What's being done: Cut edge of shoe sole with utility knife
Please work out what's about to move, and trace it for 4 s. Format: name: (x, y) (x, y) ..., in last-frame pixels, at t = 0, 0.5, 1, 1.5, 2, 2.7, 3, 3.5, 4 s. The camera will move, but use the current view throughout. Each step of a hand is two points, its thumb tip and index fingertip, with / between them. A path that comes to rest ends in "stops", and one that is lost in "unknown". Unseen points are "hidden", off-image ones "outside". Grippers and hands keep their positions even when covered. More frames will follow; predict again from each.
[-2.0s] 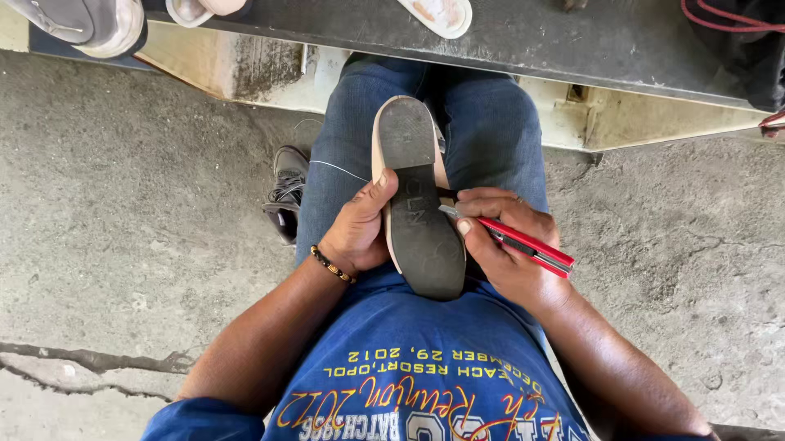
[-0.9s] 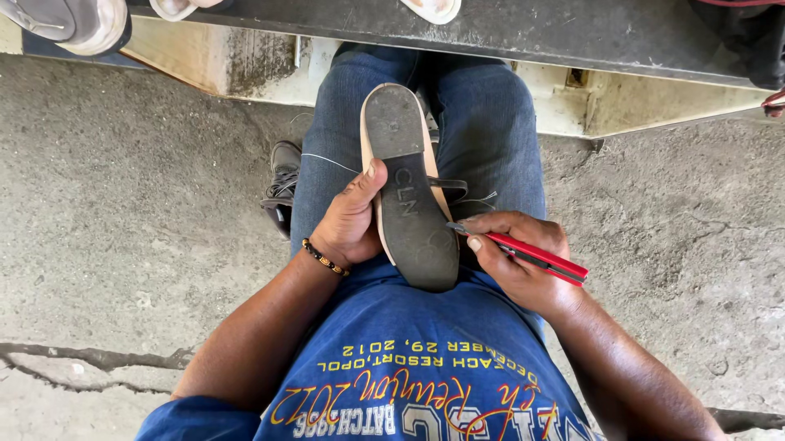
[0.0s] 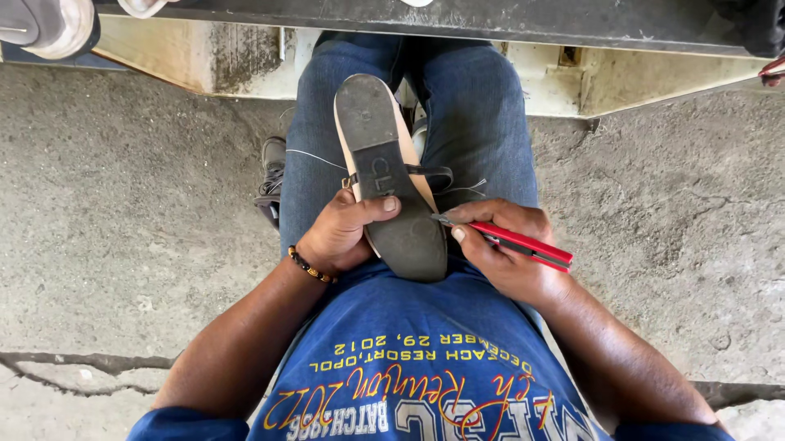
beige sandal with black sole: (388, 178) (389, 178) (431, 173) (431, 172) (431, 173) (431, 172) (422, 158) (506, 221) (390, 169)
red utility knife: (509, 240) (515, 257) (560, 228) (559, 254) (560, 275) (560, 292) (593, 271) (583, 98) (523, 126)
left hand: (403, 203)/(407, 184) (404, 204)/(408, 182) (442, 184)/(445, 171) (444, 187)/(446, 172) (444, 187)/(448, 169) (442, 185)/(447, 168) (432, 168)/(436, 151) (475, 227)/(511, 195) (363, 97)/(393, 77)
right hand: (458, 224)/(459, 214) (464, 238)/(465, 227) (508, 210)/(506, 199) (511, 229)/(513, 218) (514, 249)/(515, 237) (511, 268)/(514, 257) (530, 247)/(524, 234) (570, 54)/(539, 39) (491, 94)/(460, 88)

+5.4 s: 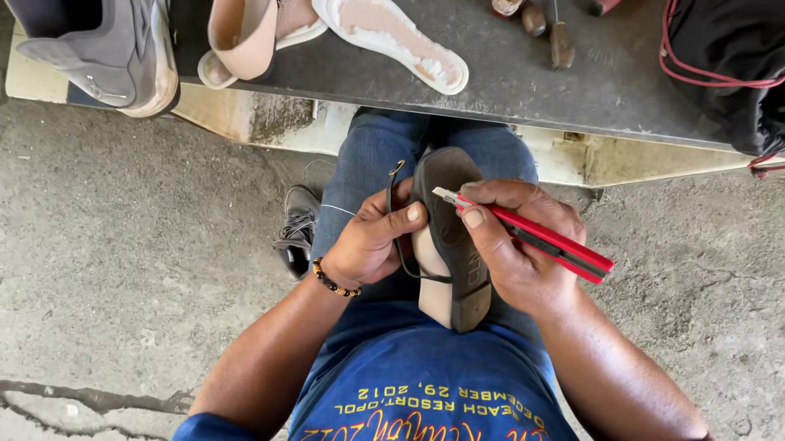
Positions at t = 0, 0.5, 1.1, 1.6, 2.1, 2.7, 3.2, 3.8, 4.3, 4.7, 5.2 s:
red utility knife: (530, 233) (529, 245) (528, 259) (525, 271) (547, 206) (536, 226) (536, 229) (531, 248) (531, 254) (530, 258) (539, 236)
left hand: (429, 206)/(444, 183) (431, 207)/(445, 186) (431, 209)/(445, 188) (427, 207)/(440, 189) (437, 177)/(438, 175) (438, 180)/(448, 170) (437, 180)/(448, 171) (439, 184)/(450, 175) (435, 184)/(446, 177) (433, 184)/(444, 176) (444, 195)/(448, 176)
right hand: (472, 204)/(474, 194) (469, 214)/(469, 205) (470, 232)/(470, 223) (466, 245)/(467, 238) (504, 194)/(484, 179) (484, 201)/(486, 191) (484, 202)/(486, 196) (478, 220)/(484, 214) (478, 227)/(481, 221) (478, 234)/(482, 228) (480, 215)/(480, 207)

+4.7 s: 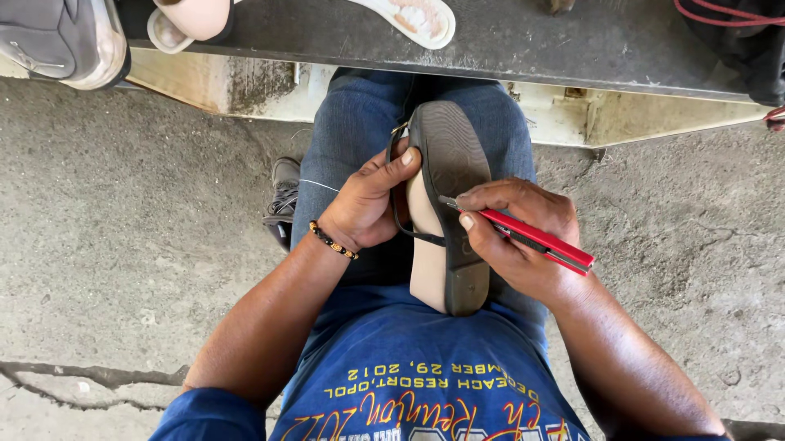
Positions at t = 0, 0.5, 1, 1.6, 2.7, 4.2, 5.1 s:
red utility knife: (522, 234) (534, 208) (522, 208) (526, 222) (535, 255) (514, 227) (526, 257)
left hand: (418, 154)/(430, 144) (429, 166)/(434, 144) (426, 172)/(432, 146) (429, 176)/(435, 153) (428, 174)/(434, 151) stops
right hand: (466, 209)/(471, 202) (469, 188)/(469, 178) (463, 189)/(469, 178) (470, 202)/(470, 192) (479, 236)/(482, 228) (460, 208)/(465, 200) (474, 239)/(477, 231)

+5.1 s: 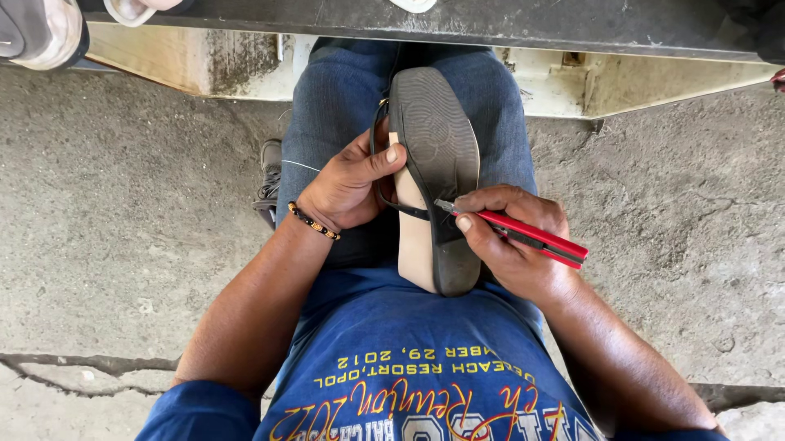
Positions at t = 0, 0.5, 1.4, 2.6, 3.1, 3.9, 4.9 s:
beige sandal with black sole: (434, 181) (435, 181) (432, 179) (432, 181) (431, 181) (463, 180) (468, 192)
red utility knife: (519, 233) (523, 252) (519, 228) (520, 249) (522, 264) (621, 136) (506, 86)
left hand: (409, 145)/(418, 125) (408, 146)/(418, 124) (403, 143)/(412, 120) (404, 148)/(415, 125) (405, 149)/(415, 126) (437, 159)/(464, 118) (420, 223)/(424, 214)
right hand: (464, 216)/(467, 207) (467, 233)/(469, 225) (460, 211)/(463, 196) (466, 229)/(467, 221) (467, 244)/(468, 238) (578, 93)/(565, 79) (470, 70)/(463, 52)

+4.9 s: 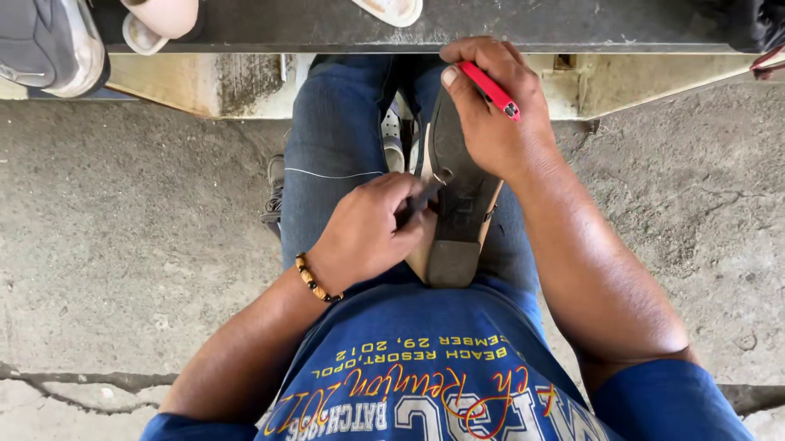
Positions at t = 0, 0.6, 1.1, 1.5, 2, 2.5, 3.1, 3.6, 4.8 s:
beige sandal with black sole: (457, 186) (455, 185) (453, 186) (446, 185) (438, 179) (435, 177) (433, 213) (424, 202) (390, 112)
red utility knife: (486, 86) (487, 90) (486, 93) (486, 92) (503, 83) (566, 70) (479, 147) (548, 105) (554, 125)
left hand: (415, 218)/(418, 209) (401, 264)/(406, 268) (421, 235)/(424, 237) (394, 253)/(394, 257) (418, 140)/(430, 125) (435, 156)/(438, 141) (433, 189)/(429, 167) (569, 417)/(550, 390) (393, 119)/(439, 85)
right hand: (452, 73)/(445, 58) (451, 76)/(445, 60) (445, 76)/(438, 60) (441, 76)/(435, 62) (447, 54)/(436, 40) (517, 21)/outside (441, 124)/(439, 100) (498, 64)/(486, 42) (494, 122)/(489, 114)

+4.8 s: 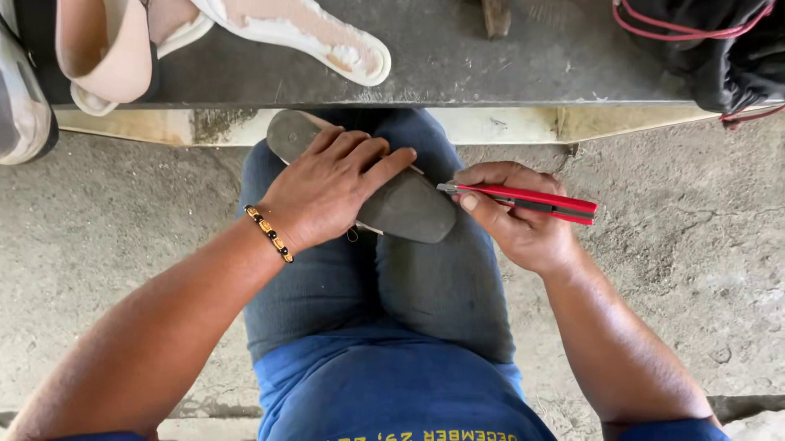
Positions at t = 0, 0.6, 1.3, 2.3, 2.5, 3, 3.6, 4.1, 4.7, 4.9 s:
beige sandal with black sole: (362, 179) (361, 179) (361, 178) (364, 177) (363, 178) (346, 188) (345, 193) (348, 201) stops
red utility knife: (525, 201) (523, 204) (526, 217) (530, 235) (530, 239) (539, 190) (530, 216) (527, 232) (525, 247) (524, 251)
left hand: (365, 184)/(410, 154) (368, 187)/(410, 154) (362, 183)/(408, 155) (360, 184)/(412, 154) (361, 186)/(412, 154) (350, 190)/(388, 140) (349, 191)/(381, 147) (353, 194)/(383, 154) stops
right hand: (466, 197)/(461, 185) (463, 198)/(458, 186) (468, 208)/(461, 199) (476, 220)/(468, 212) (477, 221)/(479, 210) (477, 181)/(473, 173) (475, 195)/(474, 187) (484, 199)/(483, 189) (484, 218)/(484, 209) (483, 223)/(483, 214)

